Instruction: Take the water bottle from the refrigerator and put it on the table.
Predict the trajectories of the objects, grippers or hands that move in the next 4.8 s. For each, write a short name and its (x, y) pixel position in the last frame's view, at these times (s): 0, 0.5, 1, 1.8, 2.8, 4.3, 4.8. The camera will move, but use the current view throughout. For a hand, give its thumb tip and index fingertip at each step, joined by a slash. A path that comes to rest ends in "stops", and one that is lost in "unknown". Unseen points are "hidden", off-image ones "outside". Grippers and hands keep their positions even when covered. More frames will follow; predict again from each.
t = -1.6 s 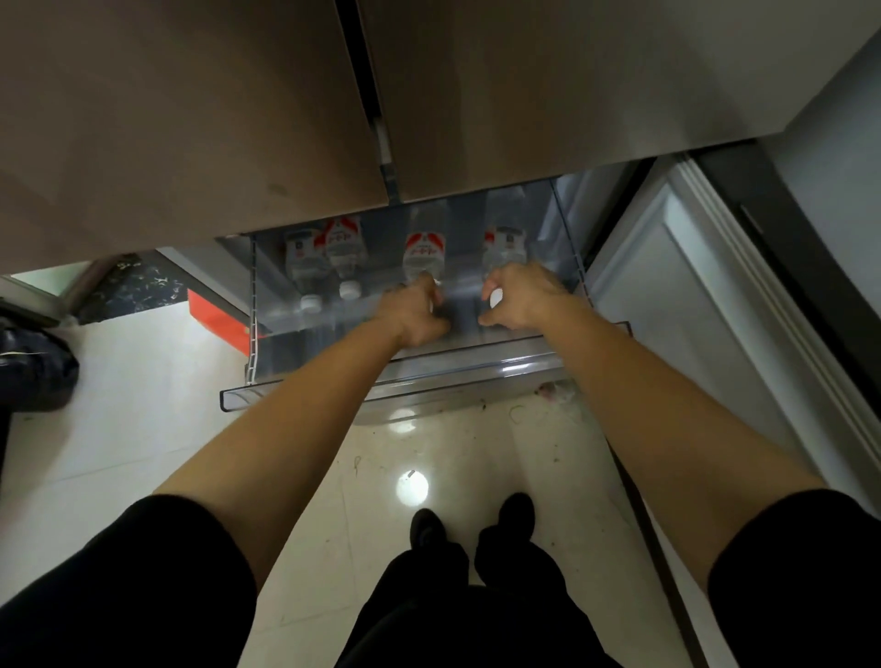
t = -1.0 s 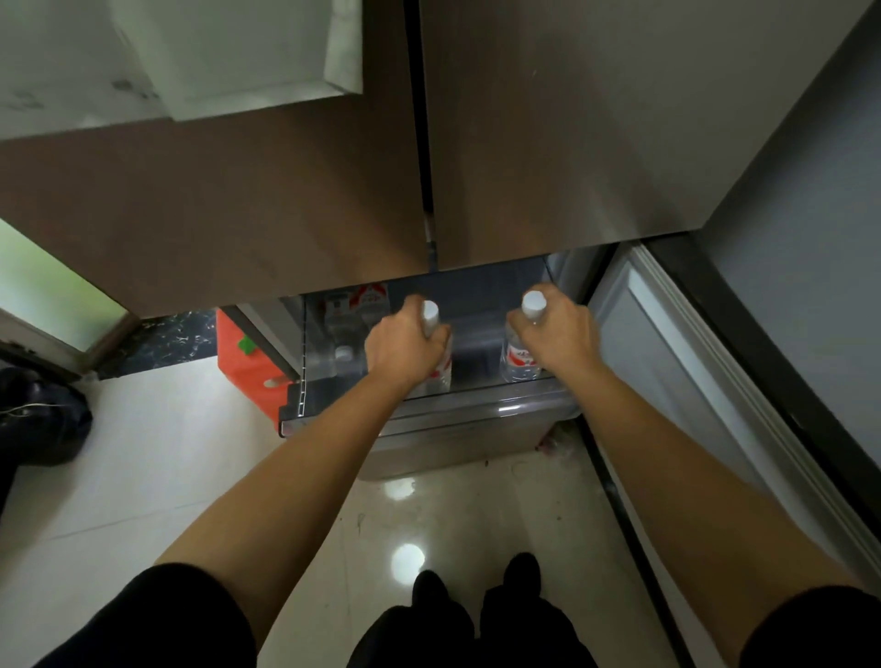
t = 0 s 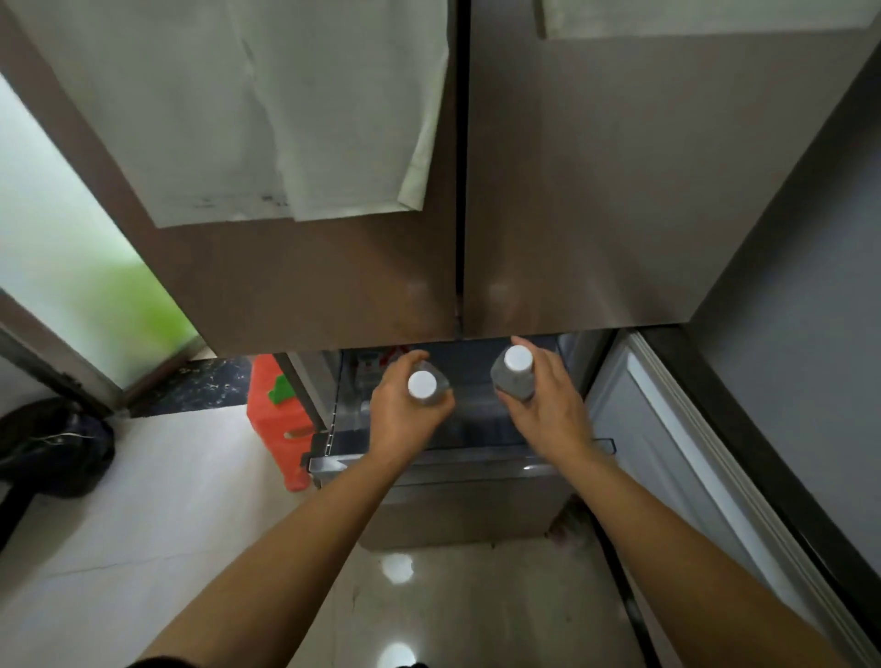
clear water bottle with red label: (425, 384) (221, 556) hidden hidden hidden hidden hidden
clear water bottle with red label: (513, 372) (353, 455) hidden hidden hidden hidden hidden
left hand: (450, 395)/(428, 359) (278, 512)/(199, 494) unknown
right hand: (499, 392)/(516, 339) (350, 469)/(331, 402) outside unknown

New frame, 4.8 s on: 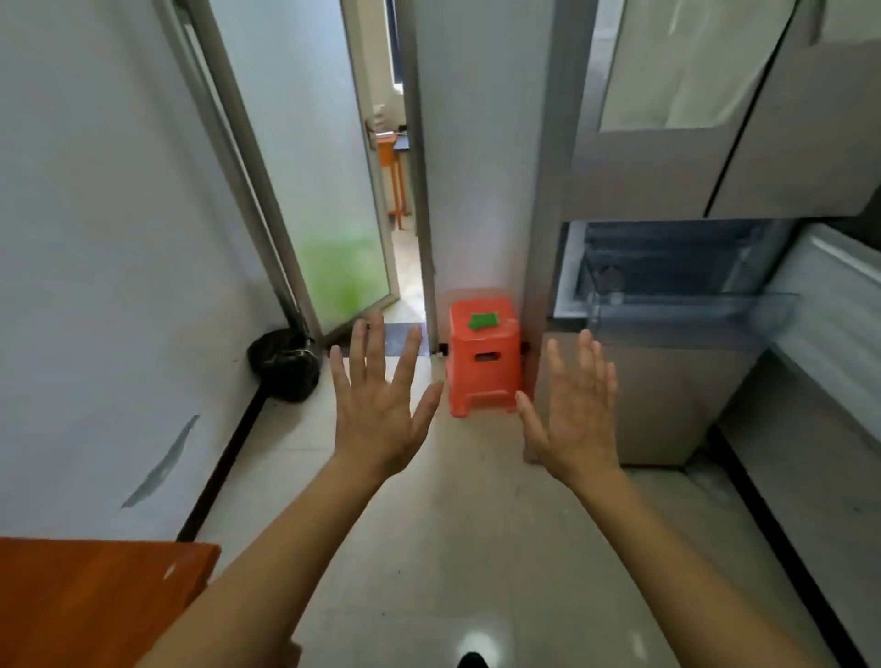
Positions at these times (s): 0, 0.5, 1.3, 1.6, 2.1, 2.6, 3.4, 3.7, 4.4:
clear water bottle with red label: hidden (596, 280) (596, 280) (596, 280) (596, 280) (597, 278) (611, 269) (632, 273) (627, 280)
clear water bottle with red label: (608, 282) (608, 282) (608, 282) (608, 282) (613, 284) (650, 295) (651, 278) (670, 268) (664, 278)
left hand: (433, 380)/(412, 328) (614, 291)/(600, 253) (676, 262)/(648, 251) (643, 277)/(620, 271) (627, 287)/(614, 275) (619, 298)/(605, 291) (623, 285)/(608, 269) (639, 248)/(628, 252) (642, 275)/(623, 266)
right hand: (521, 393)/(559, 341) (694, 323)/(743, 288) (717, 261)/(722, 266) (667, 278)/(671, 288) (609, 283)/(611, 294) (672, 305)/(679, 313) (678, 285)/(683, 294) (686, 257)/(696, 263) (660, 270)/(662, 262)

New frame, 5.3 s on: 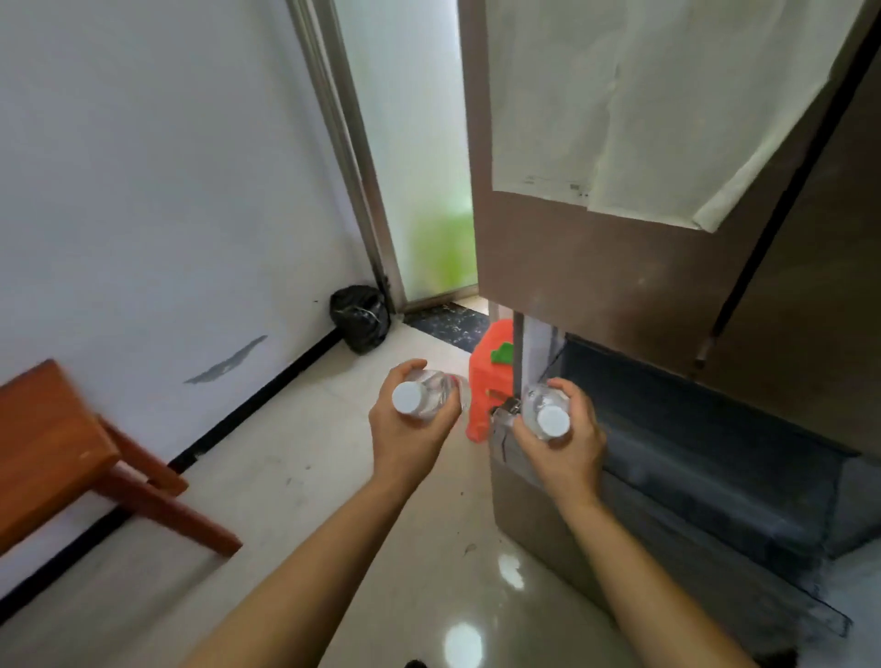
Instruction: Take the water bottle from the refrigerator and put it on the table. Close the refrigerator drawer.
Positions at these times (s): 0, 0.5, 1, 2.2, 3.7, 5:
clear water bottle with red label: (424, 394) outside outside outside outside hidden
clear water bottle with red label: (545, 410) (36, 572) outside outside outside hidden
left hand: (460, 391)/(428, 368) outside outside outside outside (354, 519)/(394, 457)
right hand: (512, 424)/(545, 387) (80, 568)/(94, 505) outside outside outside (418, 645)/outside

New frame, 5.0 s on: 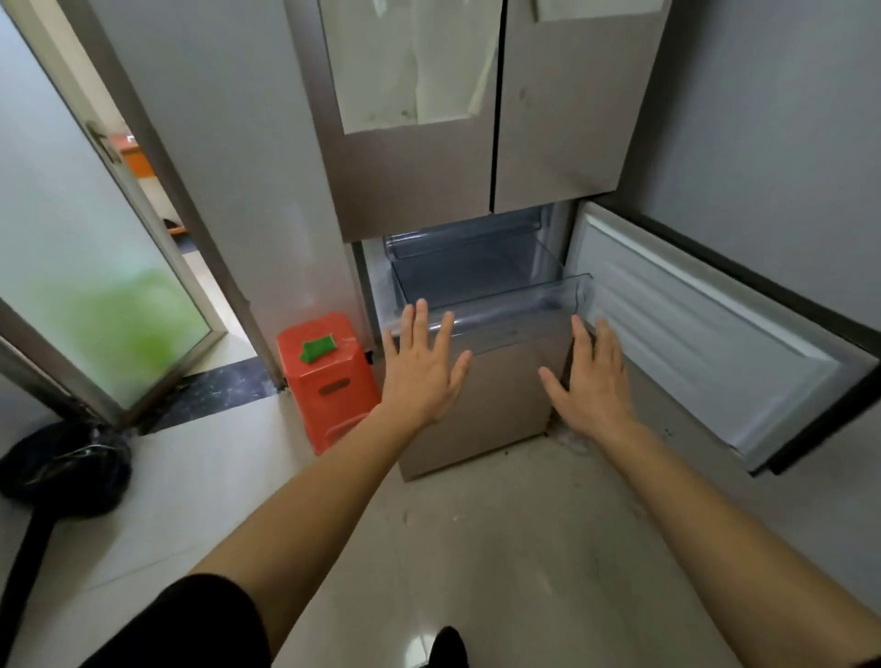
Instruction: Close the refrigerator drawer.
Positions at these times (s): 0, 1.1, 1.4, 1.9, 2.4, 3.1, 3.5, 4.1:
clear plastic refrigerator drawer: (485, 287) (502, 267) (491, 260) (484, 261) (474, 260) stops
refrigerator compartment door with white lining: (716, 337) (716, 337) (716, 337) (716, 337) (716, 337) (716, 337) (683, 354) (570, 370)
left hand: (465, 350)/(445, 309) (483, 316)/(479, 284) (451, 306)/(457, 269) (441, 295)/(436, 282) (435, 305)/(425, 269) (510, 263)/(511, 240) (508, 212)/(492, 172) (542, 235)/(523, 258)
right hand: (544, 367)/(582, 316) (511, 316)/(544, 271) (509, 294)/(528, 255) (490, 281)/(504, 261) (480, 279)/(490, 264) (595, 247)/(606, 231) (639, 234)/(667, 221) (599, 242)/(602, 250)

